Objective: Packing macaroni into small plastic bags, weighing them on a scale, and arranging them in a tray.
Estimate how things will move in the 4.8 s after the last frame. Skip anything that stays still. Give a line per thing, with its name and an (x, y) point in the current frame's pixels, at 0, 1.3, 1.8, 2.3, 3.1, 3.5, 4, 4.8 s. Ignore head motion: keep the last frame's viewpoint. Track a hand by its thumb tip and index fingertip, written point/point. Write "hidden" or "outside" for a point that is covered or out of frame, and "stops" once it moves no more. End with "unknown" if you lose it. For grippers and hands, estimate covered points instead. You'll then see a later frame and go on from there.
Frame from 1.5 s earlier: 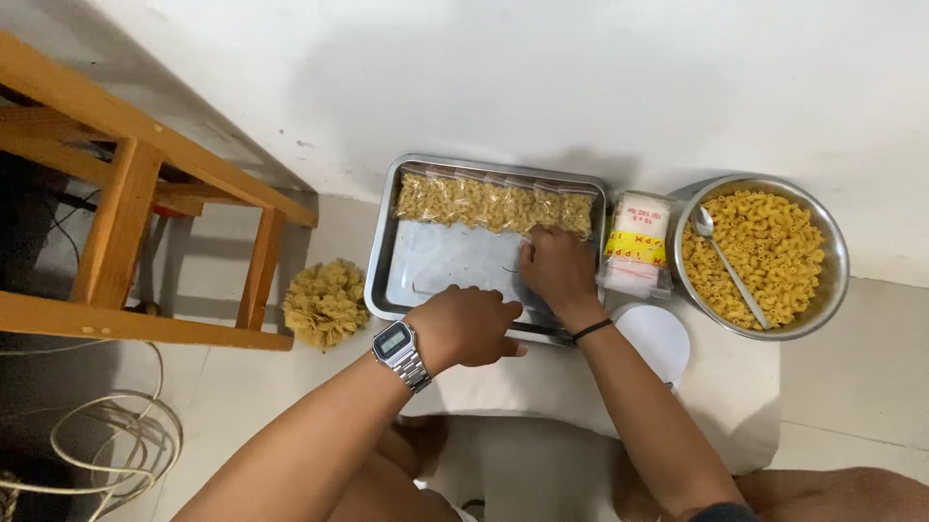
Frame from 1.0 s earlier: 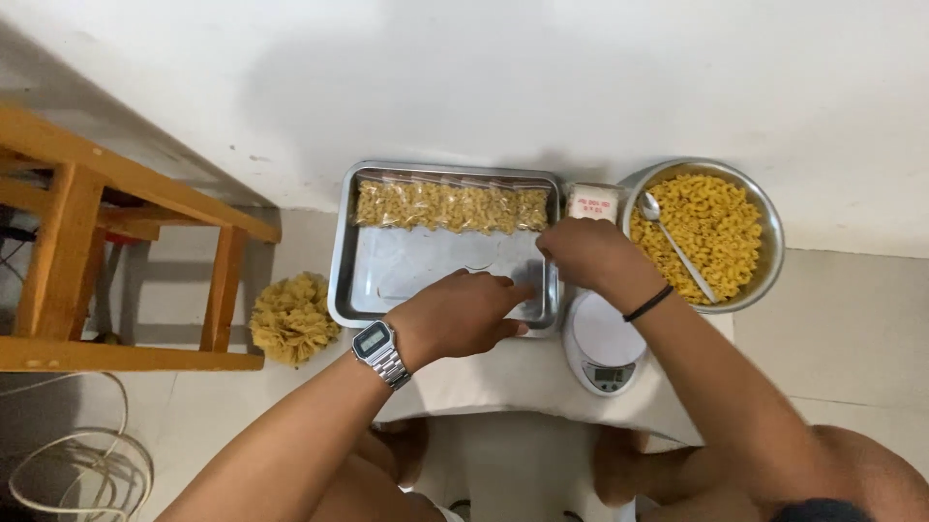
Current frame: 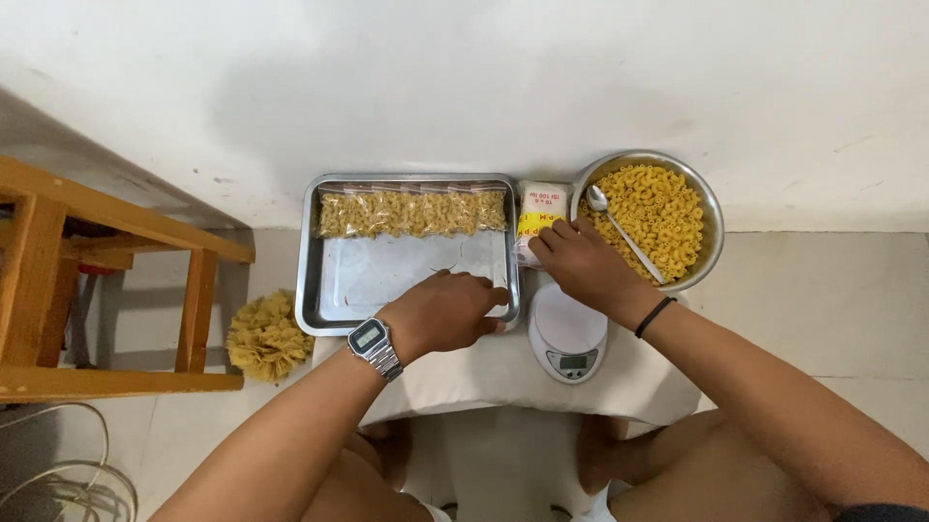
small clear zip bag: (539, 249) (555, 245) (574, 231) (570, 236) (550, 263) (545, 258) (563, 260) (569, 258)
left hand: (499, 326)/(499, 309) (509, 308)/(511, 285) (545, 251)/(545, 238) (542, 255)/(541, 255) (553, 258)/(548, 269) (526, 251)/(524, 267) (580, 286)/(570, 214) (561, 270)/(568, 236)
right hand: (545, 254)/(546, 251) (583, 223)/(576, 218) (626, 206)/(615, 195) (627, 204)/(626, 178) (557, 253)/(546, 261) (570, 255)/(562, 257) (566, 253)/(565, 247) (564, 267)/(566, 255)

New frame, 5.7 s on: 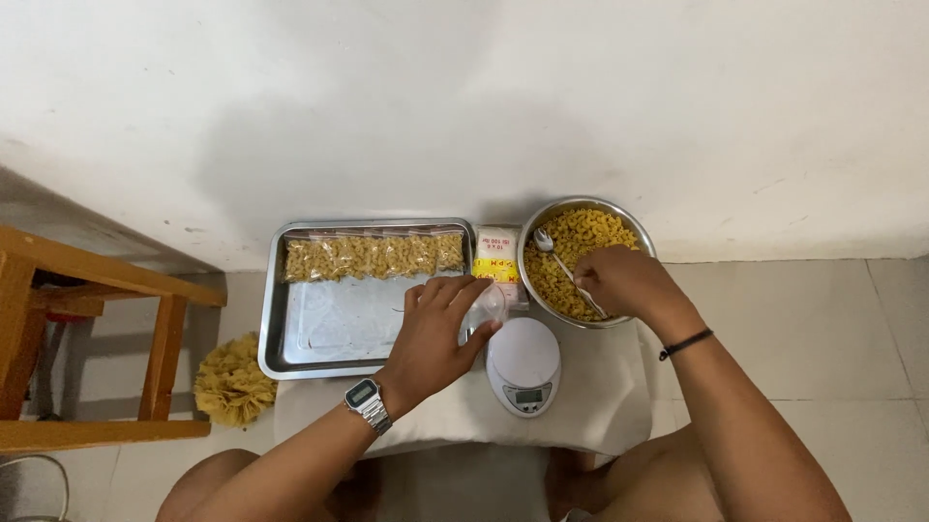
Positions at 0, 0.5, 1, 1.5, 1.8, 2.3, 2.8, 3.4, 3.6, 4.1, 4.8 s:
metal spoon: (568, 271) (568, 265) (619, 213) (581, 261) (580, 260) (576, 259) (567, 271) (586, 252) (599, 247) (573, 260) (568, 268)
left hand: (495, 323)/(489, 283) (494, 325)/(480, 290) (495, 331)/(484, 297) (496, 334)/(488, 301) (497, 336)/(489, 301) (497, 337)/(490, 305) stops
right hand: (581, 284)/(577, 284) (578, 288)/(583, 285) (638, 249)/(636, 228) (596, 268)/(585, 260) (603, 259)/(597, 260) (590, 258)/(586, 257) (572, 275)/(567, 259) (613, 257)/(596, 246) (634, 249)/(616, 241) (602, 259)/(596, 255) (579, 272)/(573, 261)

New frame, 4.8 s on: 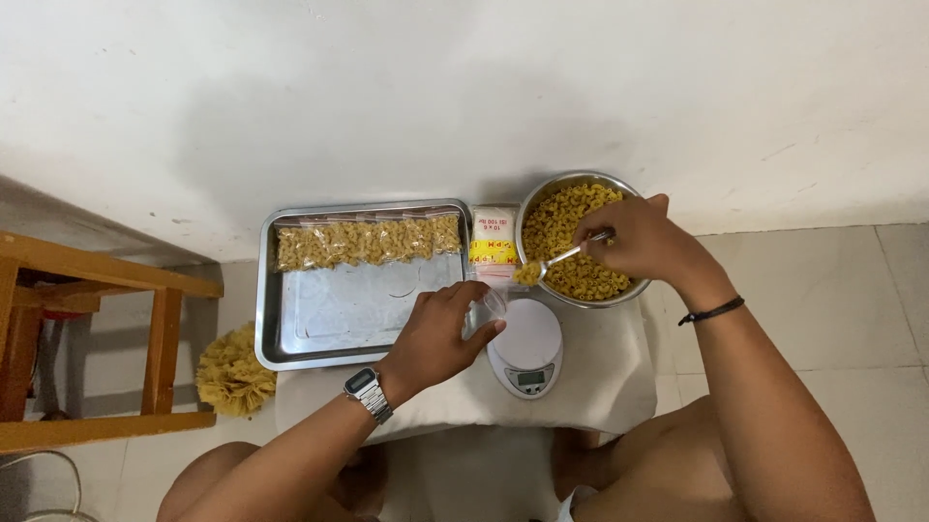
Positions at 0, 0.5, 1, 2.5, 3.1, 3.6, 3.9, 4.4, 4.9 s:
metal spoon: (562, 257) (530, 271) (608, 222) (573, 242) (546, 249) (592, 241) (585, 246) (590, 237) (571, 248)
right hand: (581, 250)/(574, 239) (543, 264)/(537, 260) (644, 219)/(623, 208) (603, 236)/(588, 230) (579, 240)/(563, 235) (618, 238)/(605, 234) (609, 239)/(593, 241) (620, 231)/(603, 232) (595, 240)/(582, 231)

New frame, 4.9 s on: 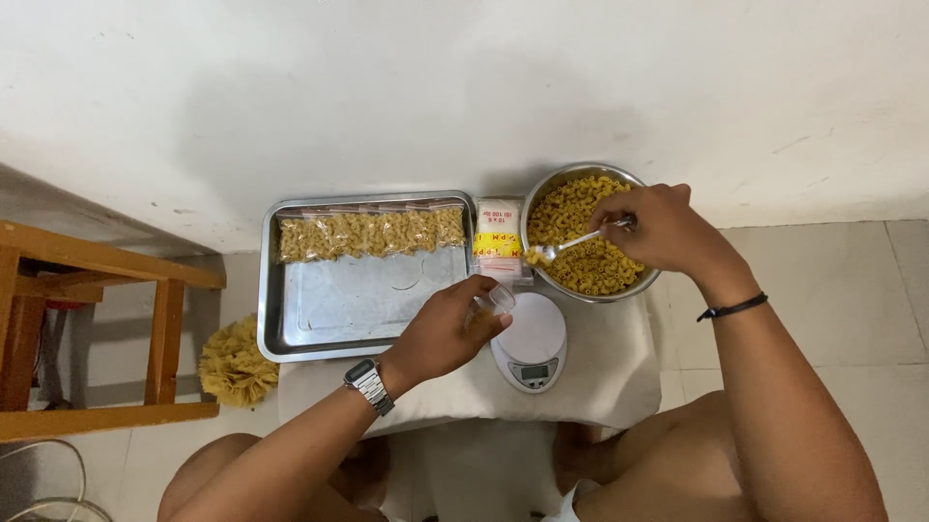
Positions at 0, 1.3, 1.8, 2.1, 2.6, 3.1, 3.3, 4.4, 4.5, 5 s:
metal spoon: (576, 241) (590, 235) (594, 229) (591, 233) (583, 240) (586, 236) (580, 241) (588, 207) (594, 195) (586, 235)
right hand: (601, 233)/(588, 223) (614, 231)/(599, 227) (620, 225)/(607, 218) (619, 225)/(607, 222) (605, 233)/(594, 227) (607, 228)/(601, 224) (608, 236)/(594, 222) (637, 223)/(617, 201) (644, 227)/(622, 195) (615, 233)/(593, 221)

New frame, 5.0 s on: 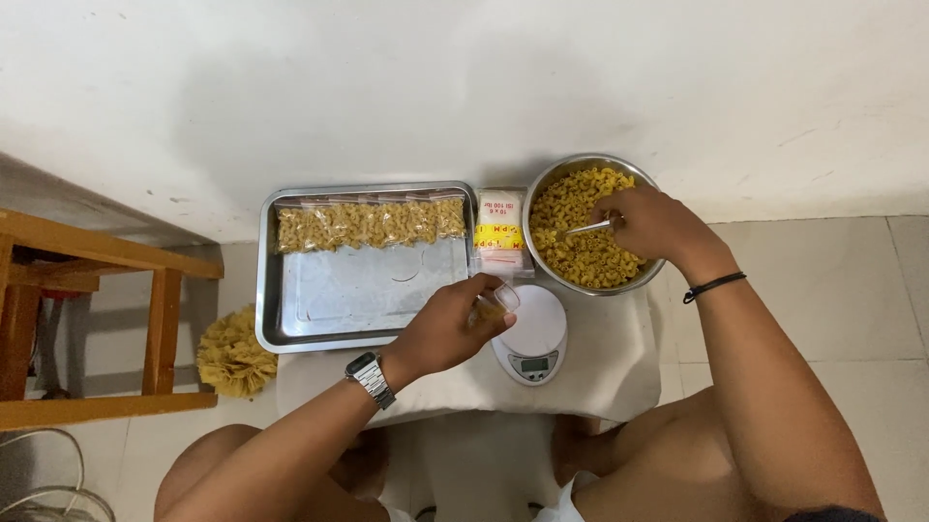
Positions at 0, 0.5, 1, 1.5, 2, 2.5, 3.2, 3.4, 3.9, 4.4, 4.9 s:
metal spoon: (588, 228) (594, 221) (592, 218) (574, 250) (562, 233) (597, 230) (602, 226) (593, 232) (541, 270) (592, 201) (587, 220)
right hand: (618, 226)/(596, 214) (622, 219)/(609, 215) (626, 215)/(615, 210) (605, 241)/(590, 229) (604, 232)/(585, 211) (629, 226)/(615, 216) (629, 221)/(623, 221) (622, 224)/(612, 218) (567, 260)/(551, 248) (647, 233)/(618, 204) (627, 244)/(596, 209)

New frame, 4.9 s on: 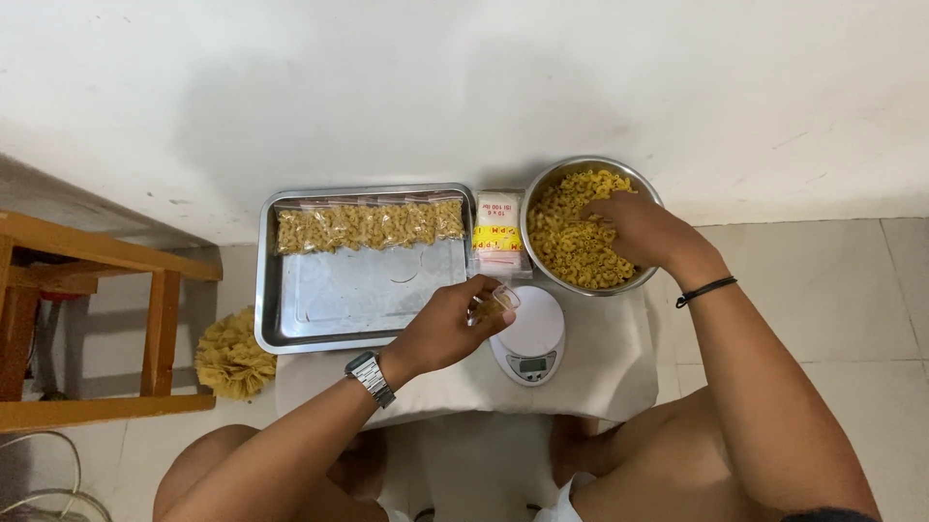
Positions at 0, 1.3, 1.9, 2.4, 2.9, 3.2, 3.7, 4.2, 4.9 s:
small clear zip bag: (495, 303) (495, 305) (495, 302) (491, 295) (487, 288) (483, 293) (492, 282) stops
metal spoon: (584, 220) (586, 228) (567, 249) (540, 260) (525, 259) (537, 242) (539, 251) (550, 241) (585, 235)
left hand: (511, 314)/(500, 292) (512, 316)/(503, 294) (510, 313)/(502, 292) (509, 307)/(505, 284) (490, 274)/(509, 276) (485, 268)/(508, 279) (498, 288)/(509, 280) (505, 296)/(500, 285) (509, 299)/(499, 283)
right hand: (623, 244)/(592, 210) (622, 225)/(600, 220) (594, 238)/(579, 220) (571, 243)/(558, 242) (563, 243)/(539, 256) (579, 226)/(564, 236) (584, 234)/(562, 247) (598, 234)/(577, 235) (602, 229)/(593, 226)

